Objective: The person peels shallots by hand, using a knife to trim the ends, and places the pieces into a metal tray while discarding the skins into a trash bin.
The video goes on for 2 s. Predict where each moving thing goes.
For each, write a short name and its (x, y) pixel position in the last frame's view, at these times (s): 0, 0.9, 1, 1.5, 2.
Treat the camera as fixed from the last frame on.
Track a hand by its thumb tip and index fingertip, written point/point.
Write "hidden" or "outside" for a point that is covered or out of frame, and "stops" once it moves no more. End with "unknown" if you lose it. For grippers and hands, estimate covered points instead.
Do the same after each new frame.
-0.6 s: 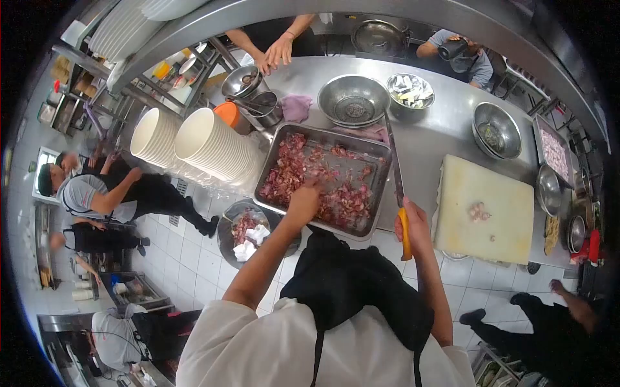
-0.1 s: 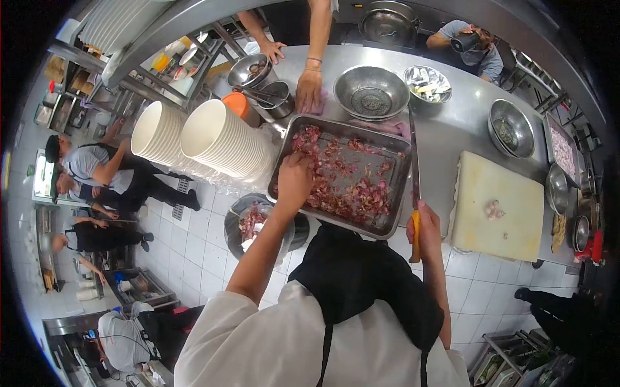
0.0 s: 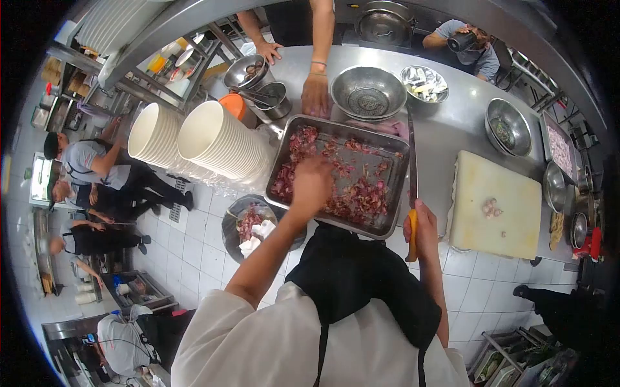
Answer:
long knife with orange handle: (413, 180) (344, 179) (338, 179) (339, 182) (359, 176)
left hand: (329, 175)/(330, 168) (349, 192)/(348, 183) (347, 193)/(346, 184) (347, 198)/(347, 190) (347, 202)/(345, 186)
right hand: (421, 200)/(406, 205) (370, 215)/(367, 198) (367, 217)/(365, 199) (361, 214)/(364, 193) (366, 188)/(362, 181)

